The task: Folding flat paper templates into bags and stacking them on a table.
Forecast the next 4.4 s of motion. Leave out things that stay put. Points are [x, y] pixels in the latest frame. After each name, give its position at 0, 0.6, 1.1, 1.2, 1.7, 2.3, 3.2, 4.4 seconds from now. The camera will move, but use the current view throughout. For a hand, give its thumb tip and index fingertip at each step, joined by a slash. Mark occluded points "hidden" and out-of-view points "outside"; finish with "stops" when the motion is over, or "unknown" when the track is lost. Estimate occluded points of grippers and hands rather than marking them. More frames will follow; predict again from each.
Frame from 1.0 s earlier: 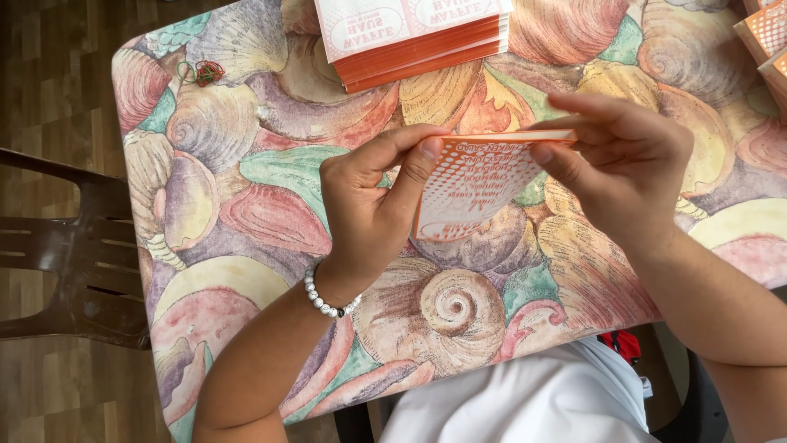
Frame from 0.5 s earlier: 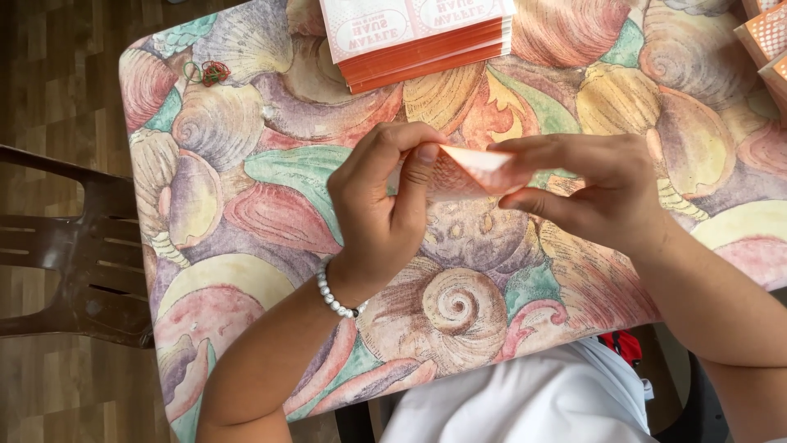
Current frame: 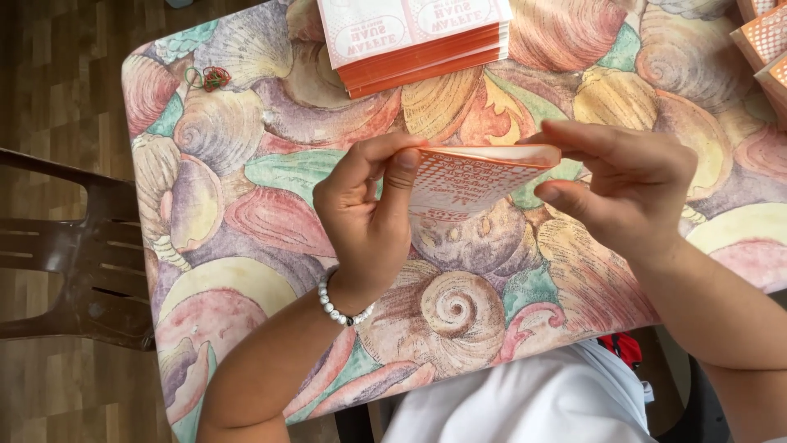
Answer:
orange and white printed paper bag: [470, 180] [482, 180] [525, 203] [544, 216] [502, 164] [522, 174] stops
left hand: [412, 153]/[415, 142] [423, 155]/[430, 145] [461, 172]/[462, 167] [469, 175]/[472, 169] [432, 155]/[432, 140] [463, 192]/[471, 175] [468, 214]/[474, 168] [467, 214]/[475, 155]
right hand: [540, 189]/[554, 131] [536, 172]/[546, 142] [587, 159]/[608, 139] [586, 137]/[599, 112] [439, 187]/[455, 178] [488, 220]/[492, 219] [571, 224]/[551, 203] [553, 138]/[542, 142]

